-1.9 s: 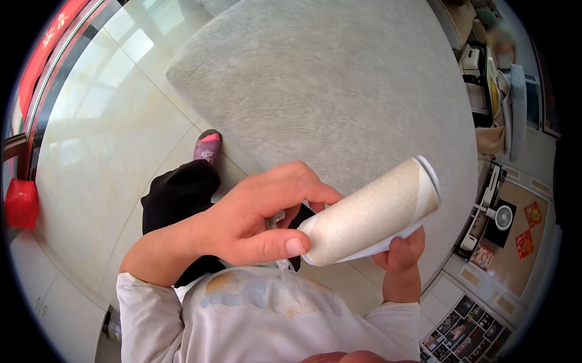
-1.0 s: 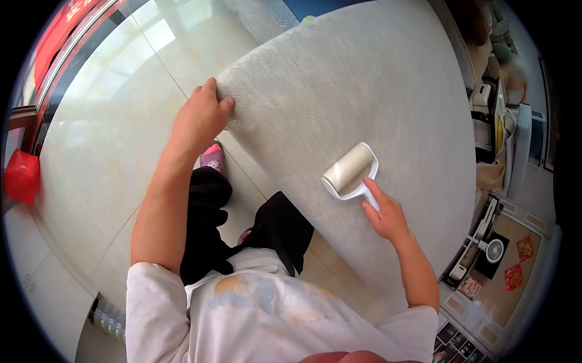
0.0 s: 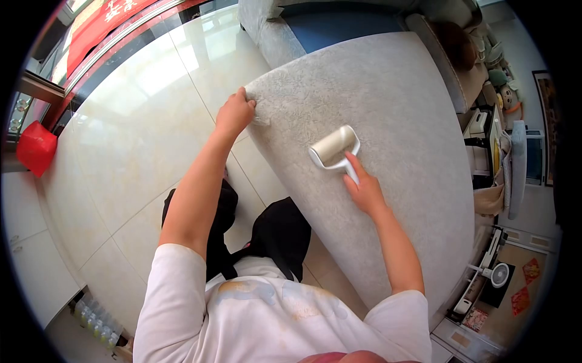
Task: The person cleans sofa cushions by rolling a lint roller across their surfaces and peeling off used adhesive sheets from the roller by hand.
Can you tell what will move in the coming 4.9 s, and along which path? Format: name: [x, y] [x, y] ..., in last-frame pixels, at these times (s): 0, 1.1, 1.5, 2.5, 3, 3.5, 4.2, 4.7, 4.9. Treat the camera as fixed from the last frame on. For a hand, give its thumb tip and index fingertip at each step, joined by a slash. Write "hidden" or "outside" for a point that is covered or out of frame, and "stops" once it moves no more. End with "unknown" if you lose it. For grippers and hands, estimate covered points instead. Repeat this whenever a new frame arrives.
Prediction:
white lint roller: [335, 150] [309, 196] [265, 217] [314, 197] [273, 116] [297, 142] [273, 117] [294, 132] [285, 161]
crumpled used adhesive sheet: hidden [242, 160] [219, 165] [206, 154] [224, 127] [216, 119] [216, 115] [224, 119] [218, 140]
left hand: [252, 100]/[243, 94] [243, 141]/[251, 130] [220, 142]/[230, 138] [206, 128]/[214, 128] [219, 116]/[225, 107] [210, 111]/[214, 101] [209, 108]/[213, 99] [214, 107]/[219, 100] [221, 111]/[232, 115]
right hand: [346, 178]/[346, 153] [313, 230]/[289, 202] [270, 247]/[231, 224] [316, 233]/[331, 207] [291, 149]/[282, 121] [307, 175]/[304, 148] [274, 157]/[288, 124] [299, 168]/[314, 137] [284, 195]/[312, 166]

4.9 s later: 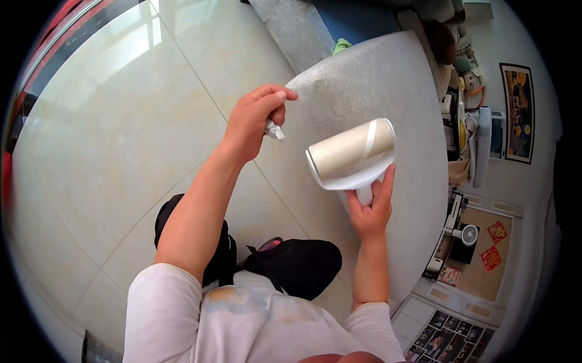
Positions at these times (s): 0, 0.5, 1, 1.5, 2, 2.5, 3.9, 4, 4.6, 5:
white lint roller: [352, 155] [344, 211] [344, 215] [342, 215] [333, 209] [329, 205] [313, 110] [328, 138] [314, 150] [308, 142]
crumpled used adhesive sheet: [274, 131] [275, 206] hidden hidden hidden hidden [261, 175] [260, 175] [265, 183] [263, 183]
left hand: [282, 93]/[293, 100] [321, 234]/[315, 175] [326, 245]/[317, 198] [328, 241]/[319, 190] [334, 236]/[320, 184] [327, 227]/[321, 184] [279, 132]/[268, 146] [278, 131]/[266, 145] [285, 140]/[273, 150] [281, 142]/[270, 150]
right hand: [347, 189]/[391, 163] [334, 230]/[381, 215] [334, 236]/[381, 224] [333, 237]/[386, 227] [336, 230]/[351, 223] [333, 229]/[349, 221] [315, 149]/[302, 127] [328, 174]/[318, 152] [322, 185]/[306, 165] [317, 176]/[302, 159]

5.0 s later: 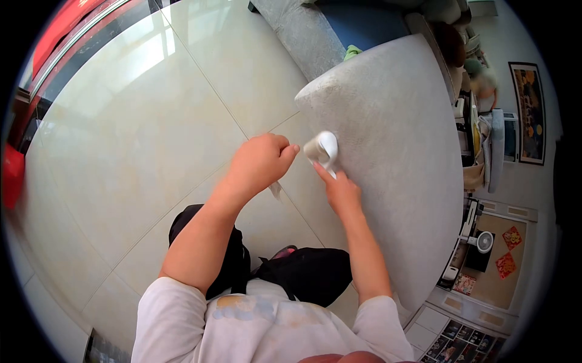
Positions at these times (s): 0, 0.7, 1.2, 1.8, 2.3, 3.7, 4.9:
white lint roller: [322, 150] [379, 193] [360, 191] [354, 195] [375, 205] [398, 210] [407, 211]
crumpled used adhesive sheet: [276, 190] [287, 200] [304, 203] [298, 201] [301, 231] hidden hidden
left hand: [294, 149]/[283, 157] [311, 163]/[317, 159] [332, 195]/[341, 167] [327, 172]/[330, 143] [331, 207]/[343, 178] [331, 205]/[345, 181] [334, 198]/[354, 183]
right hand: [331, 184]/[316, 166] [355, 237]/[393, 204] [336, 236]/[372, 210] [336, 241]/[373, 213] [350, 253]/[401, 228] [373, 252]/[420, 245] [376, 256]/[430, 245]

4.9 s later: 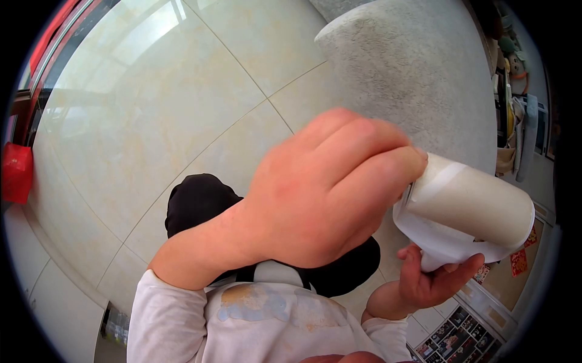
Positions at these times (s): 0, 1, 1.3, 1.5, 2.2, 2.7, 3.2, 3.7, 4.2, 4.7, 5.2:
white lint roller: [466, 207] [467, 204] [463, 206] [458, 208] [419, 213] [394, 191] [368, 186] [335, 189] [343, 202] [376, 184] [376, 177]
crumpled used adhesive sheet: hidden hidden hidden hidden [306, 198] [288, 198] [280, 159] [281, 124] [288, 168] [267, 122] [258, 42]
dusty outer adhesive sheet: hidden hidden [409, 172] [401, 178] [375, 159] [375, 156] [348, 128] [319, 139] [346, 159] [291, 77] [256, 30]
large gray sofa cushion: [418, 95] [418, 95] [418, 95] [418, 95] [418, 95] [418, 95] [418, 95] [418, 95] [418, 95] [418, 95] [432, 110]
left hand: [375, 177]/[410, 159] [368, 192]/[396, 195] [361, 180]/[379, 188] [347, 168]/[367, 177] [305, 88]/[317, 93] [350, 103]/[360, 125] [320, 71]/[327, 91] [290, 43]/[300, 58] [362, 130]/[324, 149] [288, 82]/[286, 65] [255, 6]/[272, 11]
right hand: [412, 249]/[480, 253] [409, 249]/[482, 257] [407, 248]/[479, 256] [404, 248]/[474, 258] [394, 257]/[448, 243] [385, 238]/[426, 213] [365, 235]/[396, 206] [349, 238]/[366, 205] [357, 243]/[375, 214] [368, 227]/[400, 199] [365, 212]/[420, 184]

